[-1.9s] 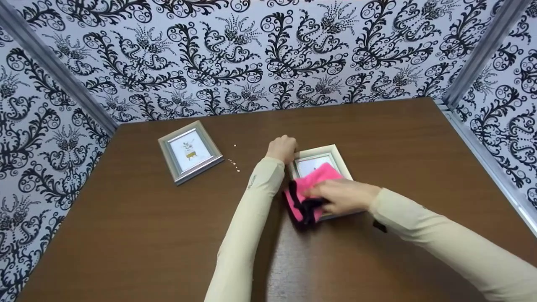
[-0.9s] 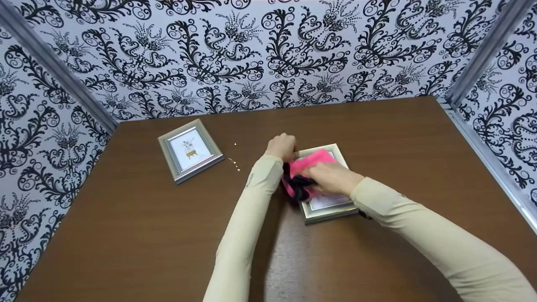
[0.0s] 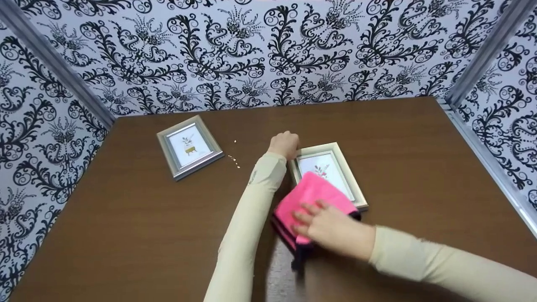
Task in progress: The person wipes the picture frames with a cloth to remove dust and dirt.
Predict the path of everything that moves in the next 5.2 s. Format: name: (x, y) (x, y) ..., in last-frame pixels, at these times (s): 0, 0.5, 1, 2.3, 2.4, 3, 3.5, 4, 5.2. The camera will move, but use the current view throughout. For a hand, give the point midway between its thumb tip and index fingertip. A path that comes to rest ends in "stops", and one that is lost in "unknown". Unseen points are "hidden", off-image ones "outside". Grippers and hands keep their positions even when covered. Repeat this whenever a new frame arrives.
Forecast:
pink cloth with black trim: (312, 208) (309, 198) (310, 174) (311, 174) (311, 178) (306, 205) (353, 167) (369, 149) (282, 171)
cream picture frame: (326, 178) (327, 179) (328, 178) (328, 178) (328, 178) (327, 177) (326, 180) (324, 183) (325, 192)
left hand: (298, 153) (298, 155) (302, 153) (302, 154) (301, 154) (298, 158) (303, 198) (306, 215) (300, 220)
right hand: (307, 229) (291, 230) (286, 200) (287, 197) (285, 203) (311, 221) (359, 168) (372, 146) (294, 190)

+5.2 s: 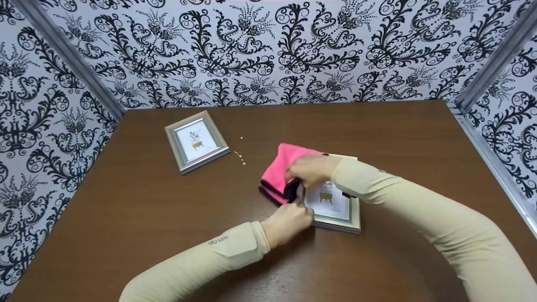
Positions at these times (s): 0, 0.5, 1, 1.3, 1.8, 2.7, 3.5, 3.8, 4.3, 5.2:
pink cloth with black trim: (287, 169) (291, 151) (292, 154) (286, 171) (295, 142) (306, 160) (306, 155) (305, 160) (302, 145) (378, 143)
cream picture frame: (329, 191) (327, 193) (329, 194) (329, 192) (328, 192) (329, 193) (326, 189) (326, 189) (328, 190) (335, 151)
left hand: (303, 219) (305, 221) (301, 220) (300, 221) (301, 221) (298, 221) (299, 218) (301, 218) (300, 220) (314, 180)
right hand: (298, 188) (299, 164) (300, 171) (295, 192) (304, 159) (309, 181) (309, 173) (308, 178) (306, 157) (393, 137)

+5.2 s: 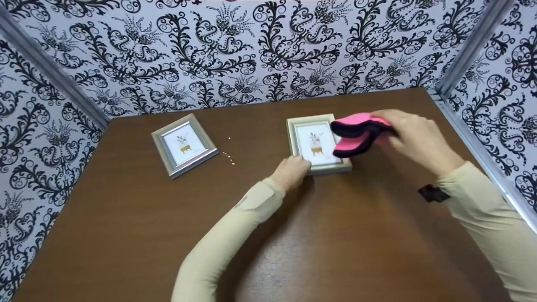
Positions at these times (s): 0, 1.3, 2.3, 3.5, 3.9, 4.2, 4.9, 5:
pink cloth with black trim: (361, 133) (388, 138) (351, 138) (341, 116) (333, 104) (318, 103) (282, 119) (280, 120)
cream picture frame: (318, 143) (349, 120) stops
silver-grey picture frame: (185, 145) (185, 145) (185, 144) (235, 147) (265, 154) (281, 160) (310, 177) (311, 177)
left hand: (303, 174) (342, 152) (184, 159) (222, 177) (249, 185) (263, 192) (287, 209) (288, 210)
right hand: (375, 127) (413, 129) (370, 131) (356, 108) (345, 96) (330, 95) (296, 111) (294, 115)

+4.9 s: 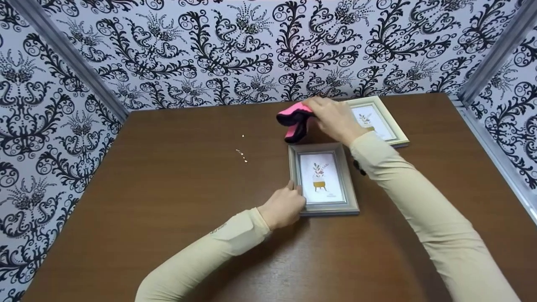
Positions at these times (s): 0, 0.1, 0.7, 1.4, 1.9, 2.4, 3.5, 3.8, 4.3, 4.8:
pink cloth with black trim: (296, 119) (295, 120) (311, 132) (283, 136) (304, 131) (318, 128) (307, 130) (318, 129) (283, 138) (290, 141)
right hand: (311, 112) (309, 116) (322, 147) (289, 149) (314, 144) (321, 143) (316, 143) (319, 145) (288, 154) (302, 156)

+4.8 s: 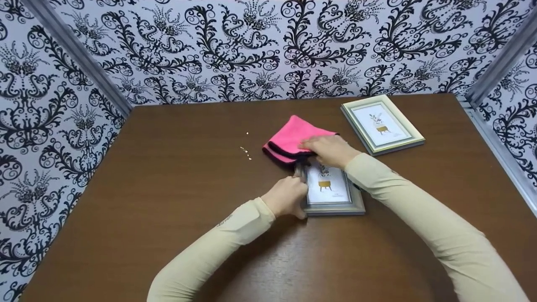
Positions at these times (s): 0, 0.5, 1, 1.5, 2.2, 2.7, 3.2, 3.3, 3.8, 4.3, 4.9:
pink cloth with black trim: (295, 139) (336, 140) (302, 139) (295, 145) (332, 137) (305, 138) (304, 142) (310, 140) (331, 130) (338, 140) (352, 180)
silver-grey picture frame: (328, 180) (328, 179) (328, 179) (328, 179) (327, 179) (329, 180) (329, 179) (329, 180) (316, 182) stops
left hand: (303, 209) (303, 210) (302, 209) (302, 209) (304, 210) (301, 210) (302, 210) (302, 210) (292, 214) stops
right hand: (307, 155) (342, 161) (303, 163) (307, 162) (342, 158) (306, 161) (312, 159) (317, 156) (336, 145) (337, 158) (350, 197)

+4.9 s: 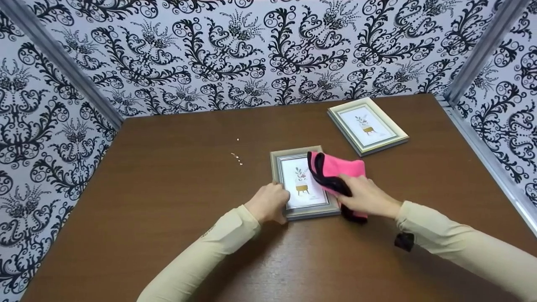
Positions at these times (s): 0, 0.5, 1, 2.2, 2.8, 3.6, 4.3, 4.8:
pink cloth with black trim: (339, 179) (332, 155) (328, 147) (325, 182) (318, 142) (329, 191) (321, 144) (322, 162)
right hand: (338, 195) (328, 162) (319, 152) (337, 198) (323, 158) (345, 207) (327, 161) (332, 180)

